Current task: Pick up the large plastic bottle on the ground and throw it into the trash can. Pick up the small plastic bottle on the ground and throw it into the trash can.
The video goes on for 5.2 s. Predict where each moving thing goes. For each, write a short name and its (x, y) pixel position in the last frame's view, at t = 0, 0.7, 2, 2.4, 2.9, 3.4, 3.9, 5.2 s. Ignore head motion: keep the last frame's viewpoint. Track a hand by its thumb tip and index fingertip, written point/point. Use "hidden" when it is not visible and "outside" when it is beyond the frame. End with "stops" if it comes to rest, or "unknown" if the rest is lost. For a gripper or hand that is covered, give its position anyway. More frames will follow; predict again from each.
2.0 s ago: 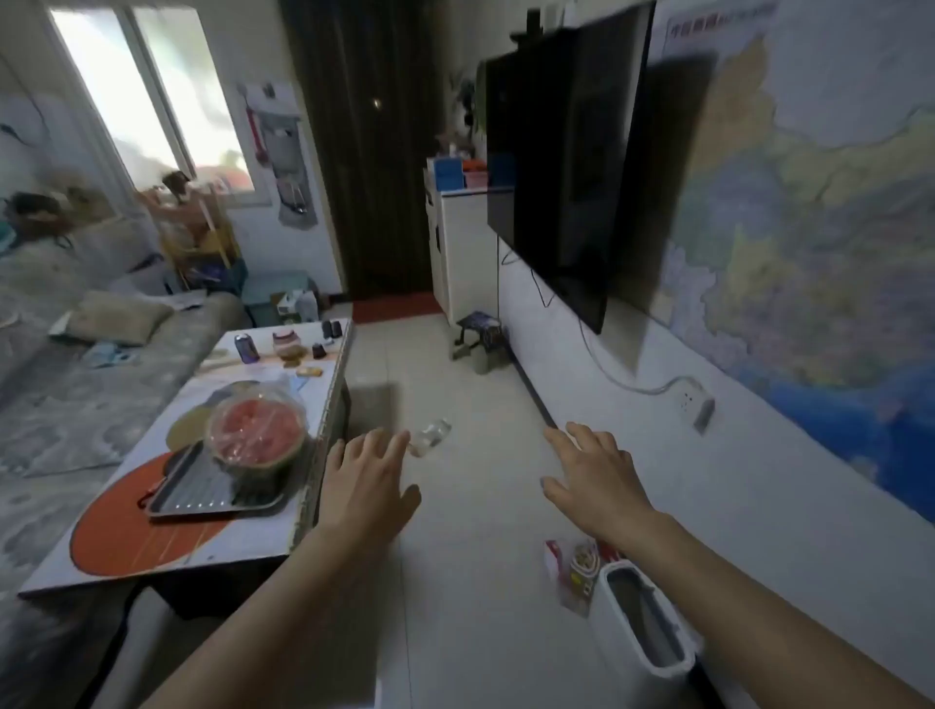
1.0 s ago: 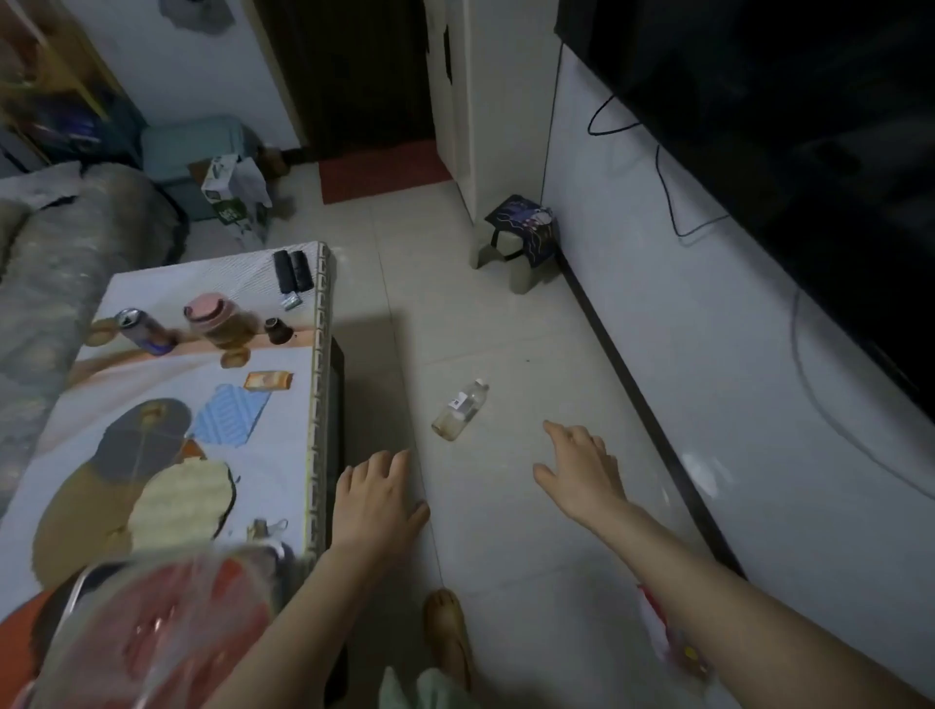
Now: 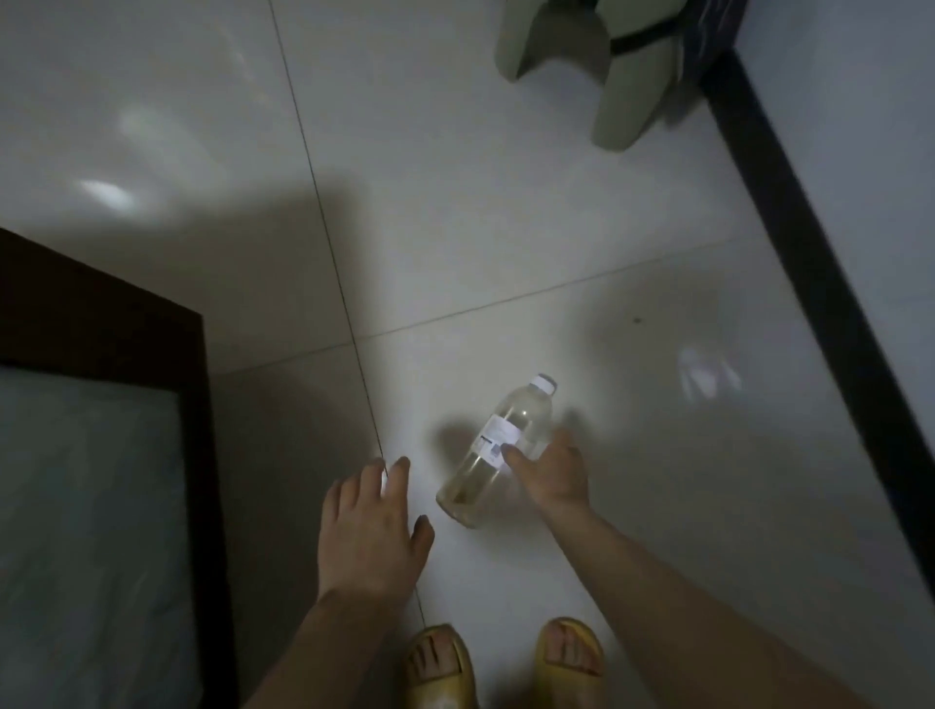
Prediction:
large clear plastic bottle with orange and white label: (495, 450) (526, 461) hidden hidden outside outside hidden hidden
left hand: (430, 502)/(408, 447) (396, 542)/(387, 508) unknown

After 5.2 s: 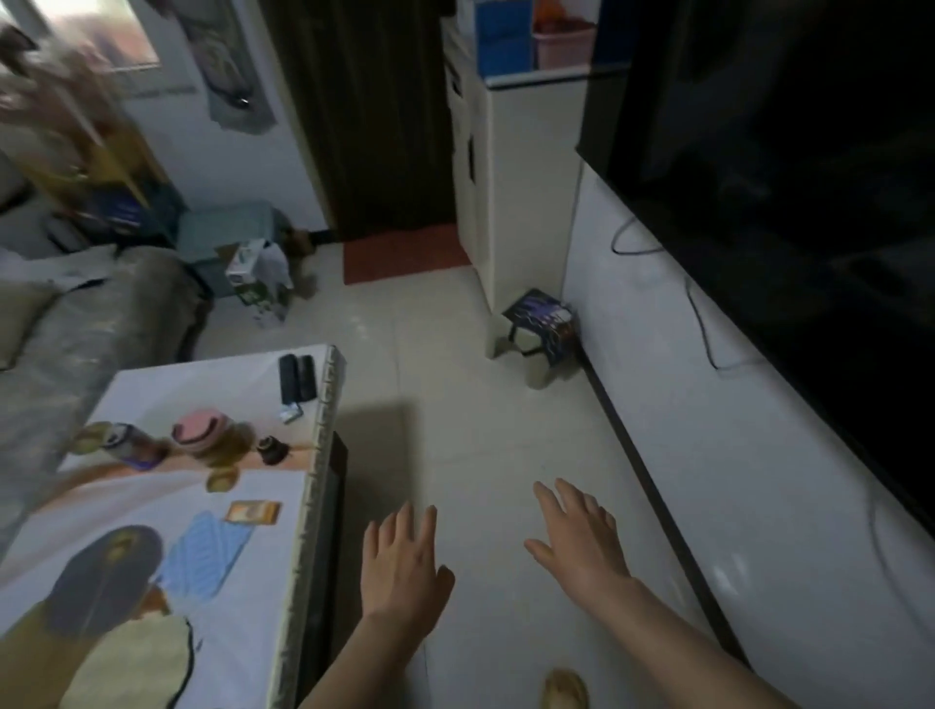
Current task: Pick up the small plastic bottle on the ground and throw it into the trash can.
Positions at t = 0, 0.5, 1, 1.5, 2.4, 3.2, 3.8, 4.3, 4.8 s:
small clear plastic bottle with blue label: hidden (248, 389) (248, 389) (248, 389) (248, 389) (244, 388) (234, 337) (278, 250) (344, 246)
left hand: (450, 556)/(432, 493) (349, 333)/(322, 311) (288, 240)/(262, 228) (242, 212)/(213, 212) (227, 290)/(211, 305) (293, 360)/(285, 377) (256, 328)/(252, 341) (313, 247)/(318, 252) (403, 234)/(415, 235)
right hand: (526, 530)/(535, 476) (419, 288)/(420, 265) (326, 211)/(321, 198) (262, 186)/(248, 183) (194, 290)/(175, 303) (249, 378)/(247, 386) (243, 331)/(231, 342) (291, 246)/(275, 251) (359, 246)/(341, 253)

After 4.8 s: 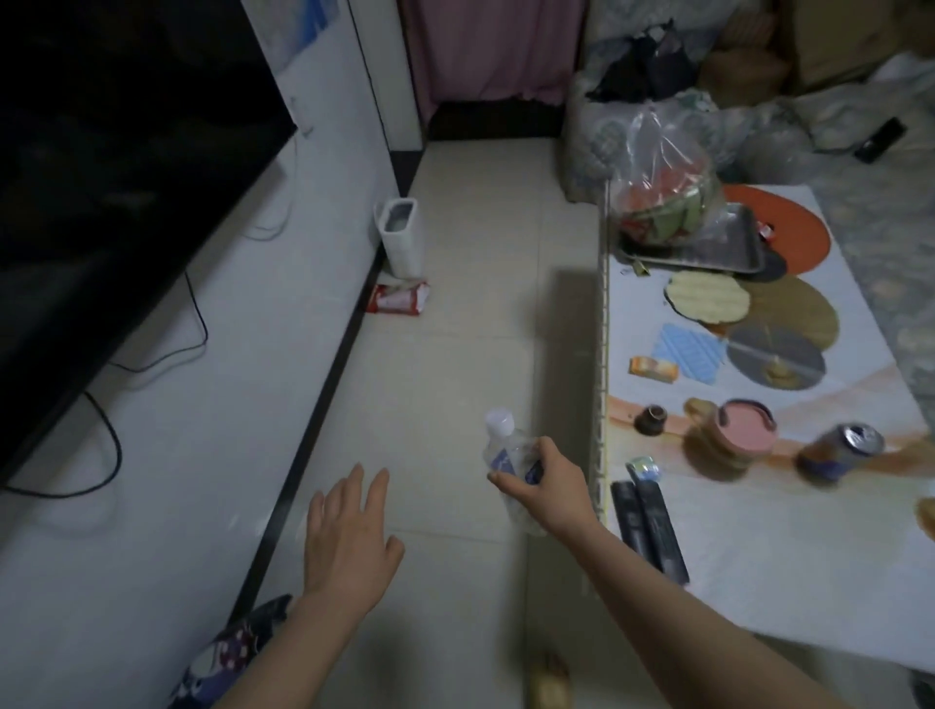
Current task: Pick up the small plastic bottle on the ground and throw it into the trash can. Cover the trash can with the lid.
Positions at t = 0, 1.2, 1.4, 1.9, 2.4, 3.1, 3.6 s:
small clear plastic bottle with blue label: (516, 471) (419, 116) (412, 109) (389, 153) (370, 145) (370, 145) hidden
white trash can lid: (380, 213) (380, 213) (380, 213) (380, 213) (380, 213) (384, 210) (402, 232)
left hand: (398, 528)/(383, 463) (369, 150)/(359, 129) (376, 160)/(363, 147) (370, 170)/(363, 182) (380, 210)/(367, 205) (383, 200)/(366, 195) (403, 218)/(393, 213)
right hand: (490, 473)/(525, 466) (409, 117)/(427, 124) (405, 111)/(421, 117) (386, 159)/(401, 166) (388, 185)/(398, 189) (389, 189)/(373, 180) (416, 204)/(401, 206)

